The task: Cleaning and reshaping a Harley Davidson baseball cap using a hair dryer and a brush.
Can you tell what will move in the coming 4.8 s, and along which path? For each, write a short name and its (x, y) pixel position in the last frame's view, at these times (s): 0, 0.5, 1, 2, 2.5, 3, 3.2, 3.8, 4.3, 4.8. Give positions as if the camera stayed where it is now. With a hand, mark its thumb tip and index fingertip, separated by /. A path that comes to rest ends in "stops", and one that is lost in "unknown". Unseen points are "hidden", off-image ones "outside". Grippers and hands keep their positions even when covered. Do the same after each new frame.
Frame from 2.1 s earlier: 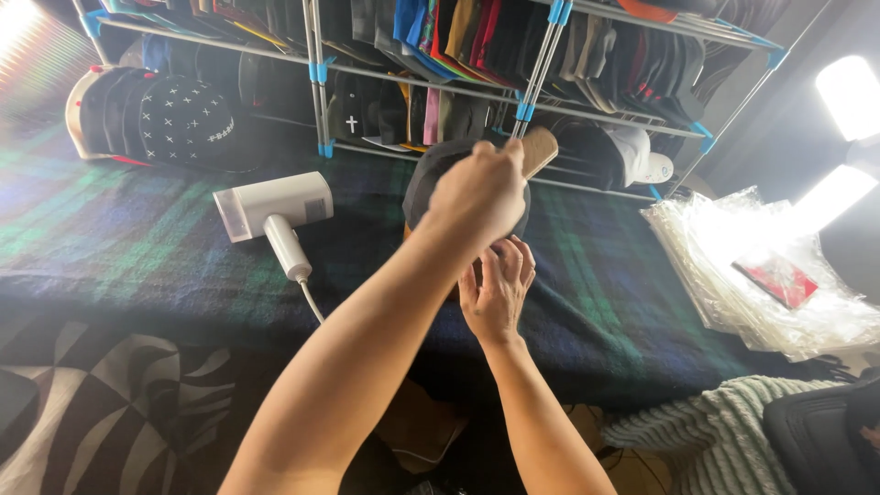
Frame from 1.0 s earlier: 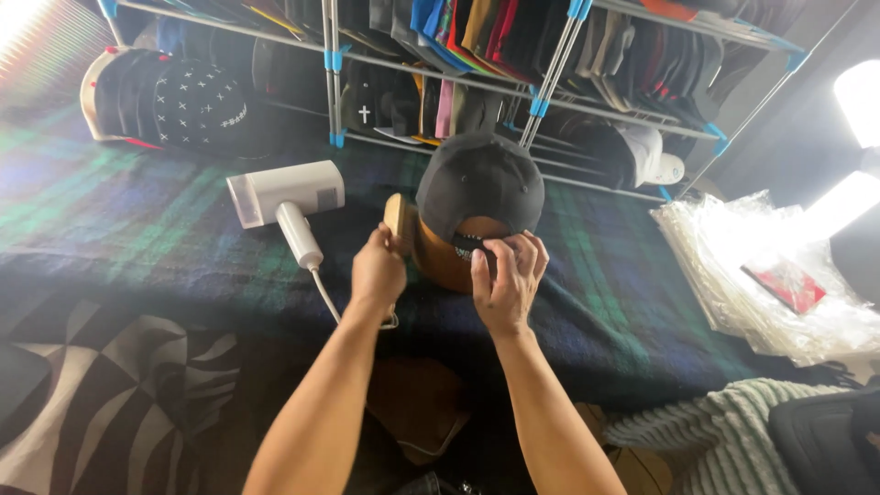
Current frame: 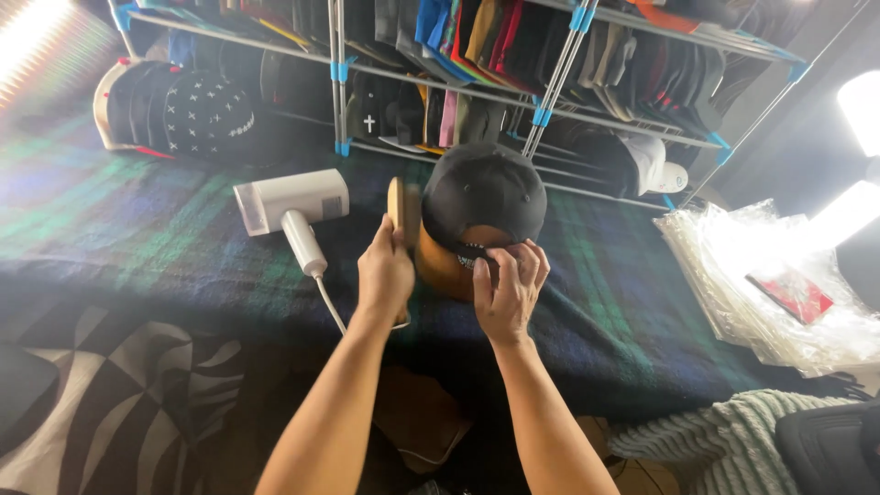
wooden brush: (400, 234) (413, 230) (406, 210) (435, 154) (417, 149) (405, 140) (498, 139) (472, 153) (434, 156) (422, 196)
left hand: (402, 230)/(393, 216) (420, 233)/(407, 215) (418, 227)/(415, 205) (422, 172)/(428, 162) (420, 158)/(420, 157) (417, 143)/(414, 142) (469, 145)/(474, 145) (458, 163)/(463, 145) (428, 173)/(438, 154) (382, 183)/(382, 191)

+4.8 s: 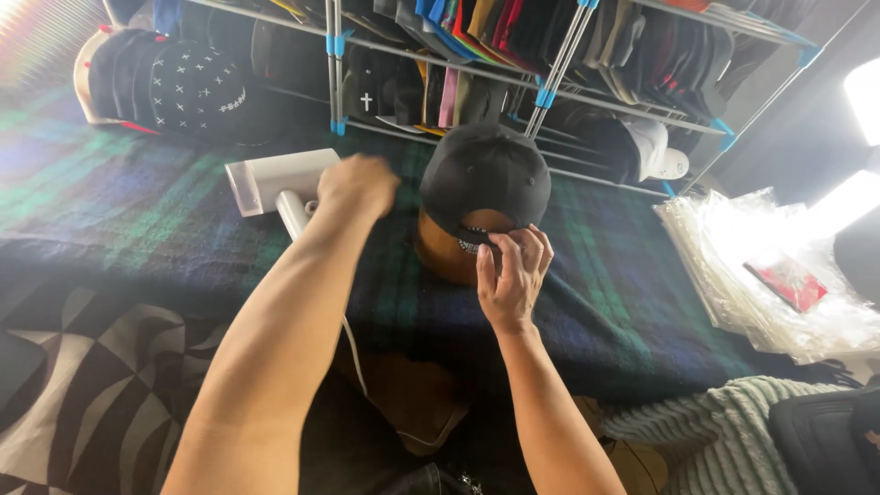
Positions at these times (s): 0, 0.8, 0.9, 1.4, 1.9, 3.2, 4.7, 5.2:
wooden brush: (426, 187) (407, 247) (401, 227) (418, 180) (548, 198) (557, 214) (582, 217) (567, 196)
left hand: (385, 173)/(385, 180) (411, 238)/(408, 222) (409, 215)/(400, 201) (435, 177)/(400, 153) (485, 237)/(453, 192) (467, 227)/(427, 179) stops
right hand: (485, 247)/(496, 238) (482, 249)/(494, 238) (482, 248)/(494, 238) (464, 260)/(477, 240) (533, 235)/(548, 197) (569, 243)/(580, 215) (580, 220)/(579, 190) (573, 206)/(575, 182)

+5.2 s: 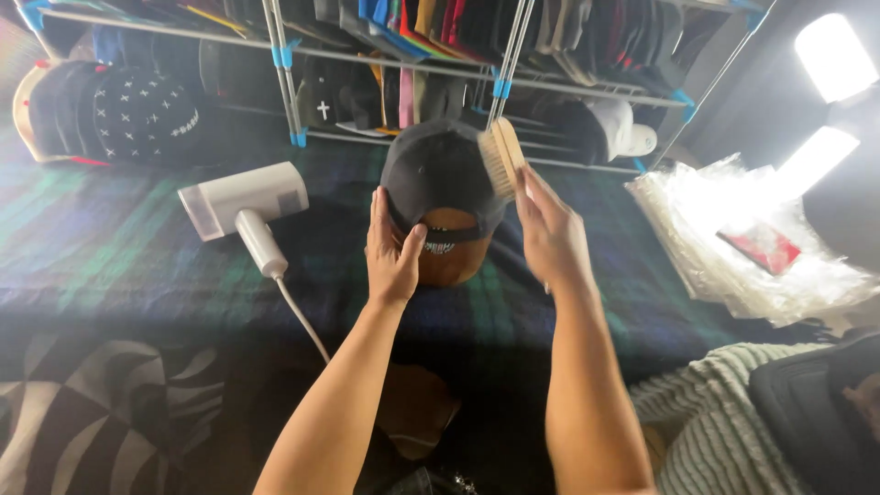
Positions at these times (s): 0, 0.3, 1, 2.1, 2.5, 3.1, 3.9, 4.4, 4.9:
wooden brush: (514, 186) (523, 200) (576, 262) stops
white handheld steamer (hair dryer): (246, 212) (246, 212) (246, 212) (246, 212) (246, 212) (246, 212) (229, 192) (357, 68) (413, 63)
black baseball cap: (443, 177) (443, 177) (447, 206) (450, 175) (451, 181) (453, 184) stops
left hand: (424, 227)/(378, 186) (421, 224)/(381, 185) (400, 165)/(403, 175) (431, 190)/(380, 139) (444, 233)/(385, 158) (423, 215)/(368, 162) (266, 219)/(250, 212) (345, 88)/(335, 69) (371, 78)/(365, 62)
right hand: (524, 194)/(525, 170) (531, 188)/(525, 187) (564, 216)/(564, 215) (476, 217)/(511, 151) (456, 240)/(512, 154) (486, 223)/(521, 156) (526, 189)/(525, 168) (509, 140)/(489, 141) (507, 146)/(490, 146)

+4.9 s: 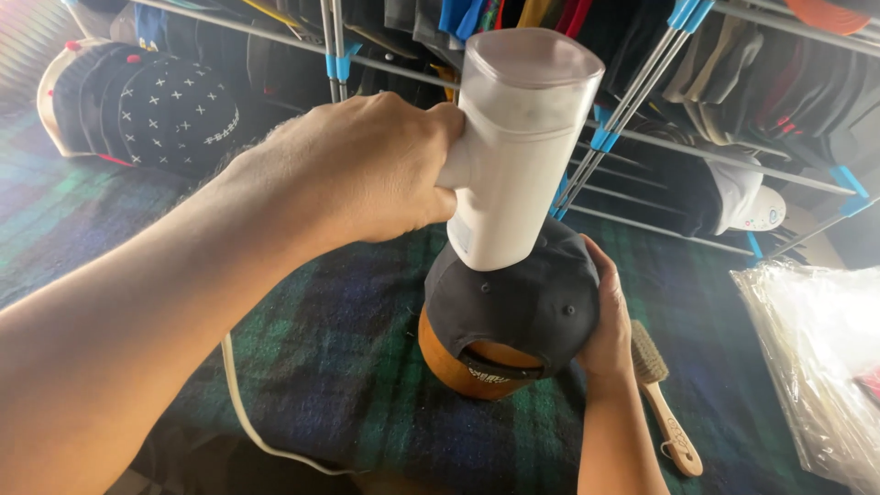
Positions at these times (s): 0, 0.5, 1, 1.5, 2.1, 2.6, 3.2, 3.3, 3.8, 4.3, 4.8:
white handheld steamer (hair dryer): (503, 154) (470, 167) (380, 333) (360, 313) (365, 247) (325, 207) (486, 147) (502, 154) (384, 197) (334, 294) (278, 250)
left hand: (438, 198)/(434, 155) (412, 222)/(397, 183) (373, 374)/(338, 349) (372, 354)/(350, 357) (362, 281)/(355, 274) (329, 267)/(306, 226) (423, 185)/(419, 141) (431, 176)/(424, 136) (369, 234)/(363, 228) (335, 332)/(315, 308) (283, 314)/(263, 278)
right hand: (611, 274)/(580, 241) (606, 270)/(584, 241) (614, 276)/(588, 242) (619, 279)/(587, 239) (617, 276)/(582, 236) (618, 281)/(586, 242) (615, 278)/(586, 240) (614, 280)/(585, 238) (627, 284)/(593, 244) (633, 280)/(595, 238) (624, 284)/(583, 252)

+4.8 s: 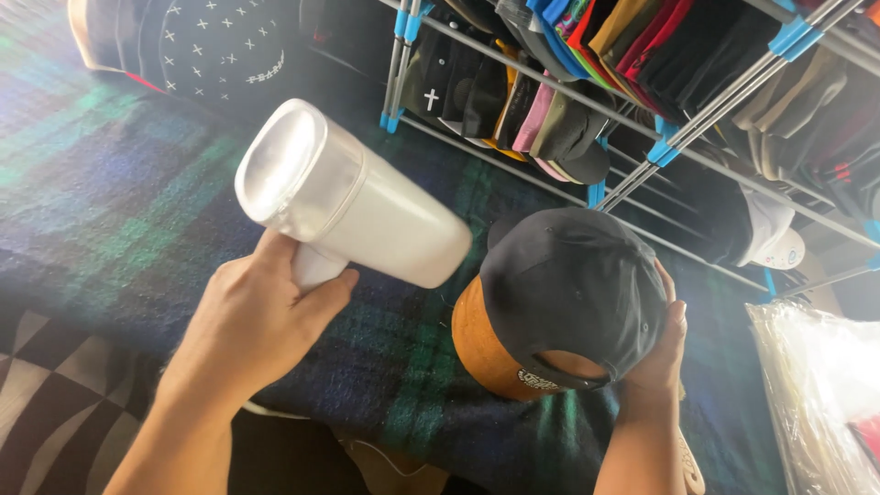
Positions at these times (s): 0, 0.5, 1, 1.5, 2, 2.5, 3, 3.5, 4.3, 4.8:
white handheld steamer (hair dryer): (346, 213) (402, 272) (392, 235) (405, 356) (390, 296) (520, 187) (465, 165) (354, 192) (354, 217) (354, 217)
left hand: (346, 282)/(322, 239) (400, 316)/(385, 281) (397, 300)/(368, 259) (404, 393)/(387, 390) (395, 342)/(361, 306) (470, 256)/(450, 204) (433, 219)/(417, 182) (364, 237)/(338, 231) (410, 250)/(361, 207) (540, 380)/(499, 248)
right hand: (681, 303)/(635, 262) (670, 308)/(647, 251) (691, 309)/(650, 246) (689, 309)/(648, 256) (688, 310)/(650, 253) (646, 311)/(652, 256) (677, 291)/(600, 275) (688, 269)/(587, 277) (673, 299)/(636, 262) (583, 392)/(676, 298)

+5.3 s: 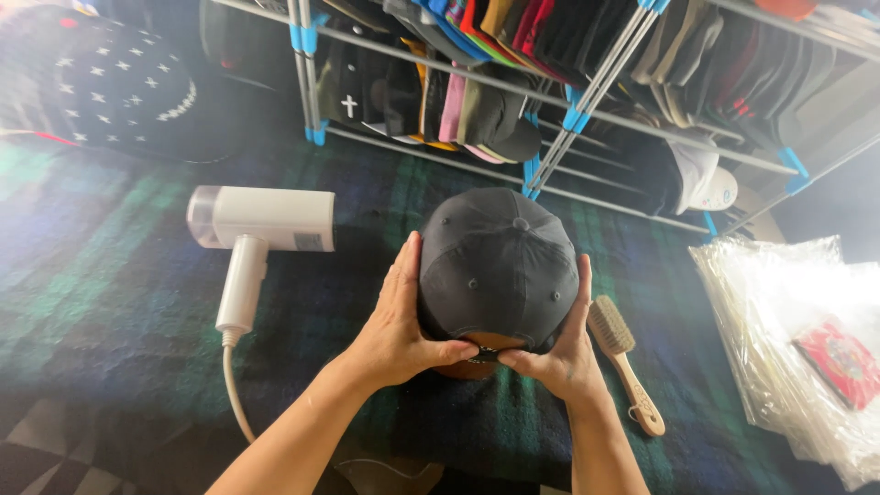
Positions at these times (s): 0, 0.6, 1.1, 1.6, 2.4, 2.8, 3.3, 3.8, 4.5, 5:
white handheld steamer (hair dryer): (259, 234) (256, 234) (297, 199) (579, 213) (670, 262) (591, 397) (553, 190) (406, 317) (302, 289) (324, 285)
black baseball cap: (498, 268) (490, 268) (494, 267) (500, 297) (491, 262) (487, 246) (493, 285) (520, 256) (506, 260) (501, 262)
left hand: (470, 355)/(416, 237) (275, 277)/(240, 285) (310, 284)/(305, 280) (497, 269)/(461, 213) (515, 270)/(527, 263) (450, 377)/(466, 366) (473, 242)/(446, 217) (386, 355)/(355, 312) (338, 337)/(320, 327) (348, 324)/(339, 328)
right hand: (502, 356)/(594, 254) (569, 357)/(601, 259) (605, 310)/(582, 254) (596, 280)/(555, 239) (586, 282)/(545, 246) (588, 286)/(548, 249) (595, 283)/(552, 245) (586, 297)/(563, 252) (606, 289)/(571, 249) (615, 252)/(561, 218)

